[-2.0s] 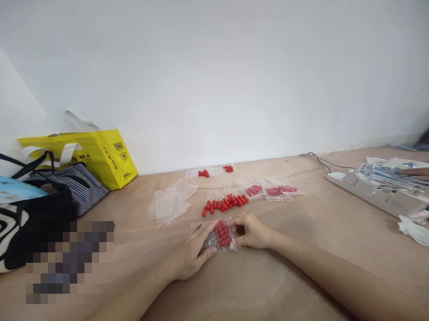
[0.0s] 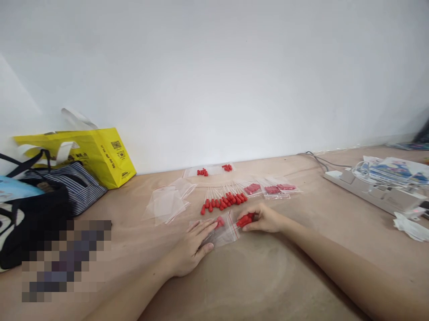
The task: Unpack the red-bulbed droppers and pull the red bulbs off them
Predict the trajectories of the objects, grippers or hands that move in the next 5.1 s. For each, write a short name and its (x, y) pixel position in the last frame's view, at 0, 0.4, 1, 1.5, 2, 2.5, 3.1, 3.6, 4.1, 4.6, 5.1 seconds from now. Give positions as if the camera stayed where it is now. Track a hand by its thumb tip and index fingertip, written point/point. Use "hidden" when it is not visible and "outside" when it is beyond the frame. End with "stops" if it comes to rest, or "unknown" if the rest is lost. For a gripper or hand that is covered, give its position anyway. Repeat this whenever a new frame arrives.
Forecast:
bunch of red-bulbed droppers: (241, 223) (244, 219) (236, 198) (195, 203) stops
small bunch of red-bulbed droppers: (216, 226) (216, 226) (216, 226) (216, 226) (216, 226) (216, 226) (216, 226) (216, 228) (219, 232) (222, 233) (236, 228)
left hand: (213, 245)/(220, 224) (213, 245)/(220, 224) (216, 209)/(222, 213) (202, 194)/(200, 201) unknown
right hand: (243, 232)/(238, 225) (248, 228)/(242, 218) (237, 198)/(237, 197) (234, 212)/(230, 210) (238, 216)/(235, 218) (238, 223)/(235, 226) (233, 229)/(231, 232) (227, 233)/(228, 231) (225, 241)/(227, 232) (226, 241)/(230, 233) (237, 236)/(236, 228)

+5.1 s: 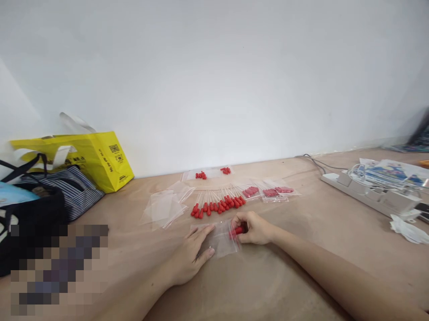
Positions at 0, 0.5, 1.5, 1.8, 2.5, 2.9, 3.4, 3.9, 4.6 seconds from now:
clear zip bag: (217, 241) (217, 239) (212, 241) (212, 241) (205, 237) (160, 208) (161, 211) stops
small bunch of red-bulbed droppers: (235, 232) (255, 190) (196, 208) (195, 208) (193, 209) stops
clear zip bag: (251, 191) (251, 191) (251, 191) (251, 191) (251, 191) (251, 191) (250, 191) (249, 182) (210, 237)
left hand: (213, 250)/(217, 227) (215, 231)/(219, 227) (208, 196)/(204, 196) (208, 212)/(204, 217) (197, 218)/(197, 222) (153, 200)/(149, 202) (173, 221)/(171, 216) (175, 222)/(174, 217) (195, 231)/(198, 223)
right hand: (235, 240)/(235, 232) (258, 194)/(260, 191) (242, 226)/(236, 227) (240, 228)/(229, 226) (238, 231)/(225, 226) (239, 225)/(229, 220) (250, 200)/(248, 195) (258, 181)/(257, 183) (233, 234)/(225, 236)

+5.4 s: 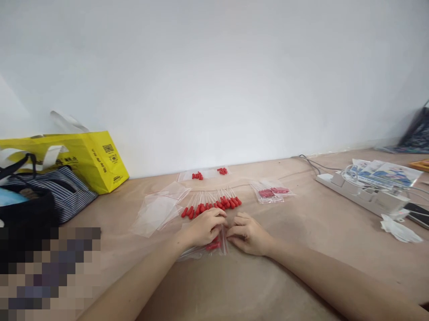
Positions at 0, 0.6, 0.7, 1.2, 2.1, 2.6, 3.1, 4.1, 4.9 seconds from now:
left hand: (218, 226)/(227, 231) (216, 229)/(220, 233) (215, 229)/(220, 233) (215, 228)/(220, 232) (220, 225)/(223, 234) (217, 224)/(220, 234) (219, 228)/(218, 237) (210, 260)/(212, 227) (211, 255)/(212, 229)
right hand: (230, 237)/(227, 239) (227, 237)/(225, 239) (228, 236)/(226, 239) (225, 232)/(224, 235) (227, 232)/(225, 234) (229, 231)/(231, 238) (228, 230)/(230, 234) (235, 233)/(227, 239) (223, 249)/(222, 234)

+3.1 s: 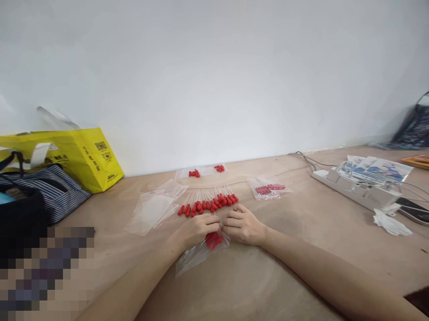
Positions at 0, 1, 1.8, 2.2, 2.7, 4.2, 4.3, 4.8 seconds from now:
clear zip bag: (203, 247) (210, 239) stops
bunch of red-bulbed droppers: hidden hidden hidden (213, 238) (235, 230) (241, 192) (241, 192) (240, 197)
left hand: (216, 226)/(214, 234) (206, 258)/(208, 224) (207, 253)/(208, 227) (207, 253)/(209, 226) (207, 254)/(209, 226) (205, 254)/(208, 227) (205, 254)/(209, 227) (202, 248)/(207, 229)
right hand: (224, 227)/(226, 231) (231, 230)/(224, 237) (219, 247)/(218, 231) (217, 249)/(216, 232) (242, 236)/(237, 227) (240, 192)/(239, 190) (239, 193)/(239, 193) (238, 201)/(237, 204)

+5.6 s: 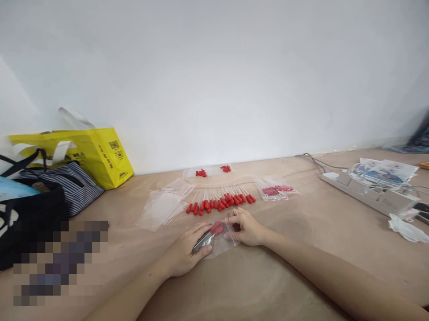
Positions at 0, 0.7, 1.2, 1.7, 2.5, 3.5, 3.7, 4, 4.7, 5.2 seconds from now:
clear zip bag: (217, 238) (216, 240) (216, 241) (217, 244) (212, 240) (163, 207) (165, 209) (166, 207) (163, 210) (163, 210)
small bunch of red-bulbed droppers: (213, 231) (215, 233) (221, 236) (228, 237) (256, 200) (249, 198) stops
clear zip bag of droppers: (270, 190) (270, 190) (270, 190) (270, 190) (270, 190) (270, 190) (270, 190) (269, 192) (269, 186) (209, 246)
left hand: (210, 247)/(213, 227) (211, 248)/(214, 228) (211, 250)/(214, 229) (211, 251)/(215, 229) (201, 245)/(201, 221) (155, 210)/(152, 208) (153, 210)/(150, 208) (164, 212)/(162, 208) (170, 215)/(166, 210) (189, 224)/(195, 212)
right hand: (224, 240)/(219, 226) (223, 241)/(221, 231) (226, 245)/(229, 235) (231, 245)/(233, 238) (255, 206)/(254, 201) (248, 204)/(243, 195) (252, 204)/(245, 191) (270, 197)/(263, 191) (269, 181)/(269, 182) (230, 236)/(226, 243)

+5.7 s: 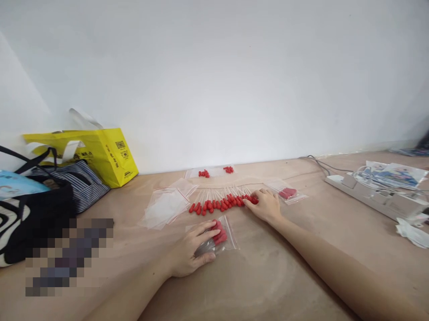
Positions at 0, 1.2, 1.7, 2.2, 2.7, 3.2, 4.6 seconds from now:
clear zip bag of droppers: (215, 236) hidden (214, 237) (216, 239) (217, 238) (213, 251) (212, 253)
right hand: (246, 198)/(252, 199) (247, 204)/(247, 200) (247, 207)/(246, 208) (230, 231)/(232, 230) (236, 231)/(229, 232) (246, 225)/(238, 223) (230, 243)/(235, 243)

